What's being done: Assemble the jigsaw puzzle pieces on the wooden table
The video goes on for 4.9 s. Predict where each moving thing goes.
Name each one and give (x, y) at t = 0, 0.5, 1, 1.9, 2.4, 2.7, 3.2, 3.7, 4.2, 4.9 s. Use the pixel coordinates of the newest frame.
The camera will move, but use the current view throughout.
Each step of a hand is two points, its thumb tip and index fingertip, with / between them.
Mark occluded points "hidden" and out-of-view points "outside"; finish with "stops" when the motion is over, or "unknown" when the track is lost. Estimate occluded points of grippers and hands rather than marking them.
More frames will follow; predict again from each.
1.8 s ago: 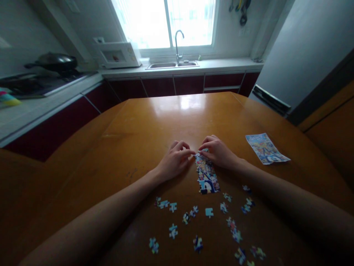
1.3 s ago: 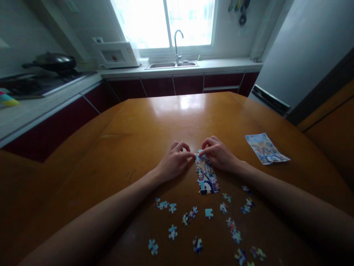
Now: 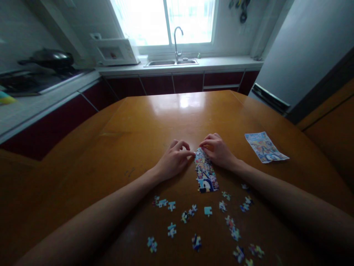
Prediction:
left hand: (190, 156)/(197, 157) (191, 158)/(197, 155) (193, 156)/(196, 153) (193, 154)/(193, 152) (195, 154)/(193, 149) (193, 154)/(196, 151) (193, 154)/(196, 154) (192, 157)/(198, 159) (191, 155)/(195, 154) (186, 157)/(197, 158)
right hand: (203, 148)/(199, 149) (208, 150)/(199, 152) (205, 149)/(200, 152) (196, 151)/(196, 152) (194, 152)/(194, 155) (203, 145)/(202, 147) (204, 147)/(201, 149) (205, 155)/(198, 159) stops

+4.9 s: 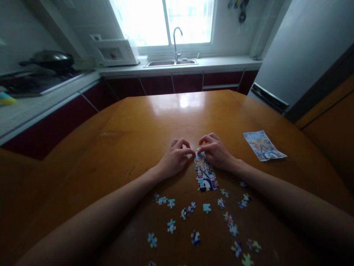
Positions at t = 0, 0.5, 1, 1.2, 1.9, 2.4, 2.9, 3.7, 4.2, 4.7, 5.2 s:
light blue puzzle piece: (171, 202) (171, 202) (171, 202) (171, 202) (171, 202) (171, 202) (171, 204) (195, 150) stops
left hand: (186, 155)/(196, 156) (185, 156)/(196, 155) (187, 153)/(191, 152) (180, 151)/(185, 148) (178, 148)/(183, 145) (178, 148)/(183, 145) (179, 148)/(184, 145) (185, 152)/(193, 149) (190, 153)/(194, 150) stops
right hand: (203, 152)/(197, 157) (204, 151)/(198, 156) (206, 144)/(201, 149) (209, 141)/(202, 146) (212, 133)/(209, 130) (186, 170)/(181, 168) (174, 206)/(177, 205) (198, 149)/(197, 150) (204, 143)/(200, 143) stops

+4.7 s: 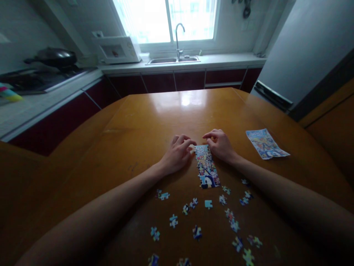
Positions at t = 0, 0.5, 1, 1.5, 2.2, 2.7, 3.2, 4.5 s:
left hand: (190, 150)/(197, 147) (191, 150)/(197, 147) (189, 150)/(197, 144) (187, 147)/(194, 141) (187, 147)/(192, 141) stops
right hand: (208, 139)/(203, 140) (208, 139)/(203, 140) (207, 139)/(202, 140) (206, 138)/(202, 137) (216, 188)/(205, 175) (216, 178)/(209, 170) (235, 157)/(230, 155) (245, 166)/(240, 165)

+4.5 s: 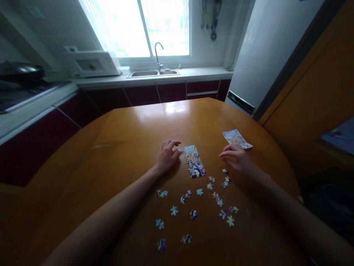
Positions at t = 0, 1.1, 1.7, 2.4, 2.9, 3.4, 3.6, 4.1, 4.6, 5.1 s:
navy and cream puzzle piece: (227, 179) (230, 181) (192, 167) (190, 175) (191, 177) (191, 177) (189, 177) (189, 177) hidden hidden
right hand: (223, 158)/(220, 159) (232, 180)/(231, 183) (193, 169)/(195, 168) (201, 161)/(199, 163) (202, 165)/(200, 167) (199, 173)/(194, 175) (193, 178)/(190, 179) (191, 177)/(189, 180) (177, 197)/(173, 192) (175, 199)/(176, 199)

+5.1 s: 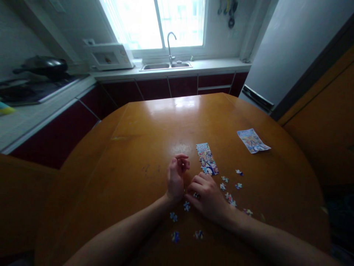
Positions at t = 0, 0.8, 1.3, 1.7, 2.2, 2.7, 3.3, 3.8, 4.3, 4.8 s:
dark blue and white puzzle piece: (239, 172) (239, 172) (239, 172) (239, 172) (239, 172) (239, 172) (239, 172) (239, 172) (238, 171) (223, 167)
left hand: (175, 157)/(186, 159) (198, 181)/(204, 181) (195, 179)/(203, 174) (178, 153)/(180, 150) (173, 172)/(175, 169) (172, 170)/(176, 168) (173, 173)/(178, 172) (171, 173)/(176, 173) (171, 173)/(177, 174) (186, 177)/(187, 172)
right hand: (187, 195)/(189, 194) (215, 173)/(206, 176) (211, 175)/(203, 179) (222, 161)/(214, 162) (231, 153)/(224, 153) (233, 152)/(226, 152) (247, 146)/(240, 144) (243, 153)/(237, 151) (238, 173)/(237, 172) (223, 167)/(224, 168)

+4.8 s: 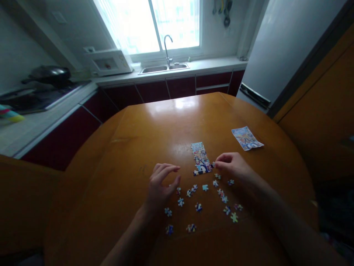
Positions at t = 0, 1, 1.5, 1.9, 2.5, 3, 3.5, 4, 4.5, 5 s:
dark blue and white puzzle piece: (214, 164) (193, 167) (194, 168) stops
left hand: (178, 174)/(179, 170) (192, 168)/(193, 166) (193, 171)/(195, 169) (194, 173)/(197, 172) (190, 168)/(194, 168) (186, 167)/(193, 170) (188, 169)/(195, 170) (180, 162)/(186, 161) stops
right hand: (215, 164)/(216, 165) (213, 154)/(213, 160) (216, 154)/(215, 159) (217, 154)/(216, 159) (218, 153)/(217, 157) (210, 164)/(205, 164) (202, 172)/(196, 170) (205, 193)/(203, 194) (203, 207)/(204, 206) (202, 206)/(202, 207)

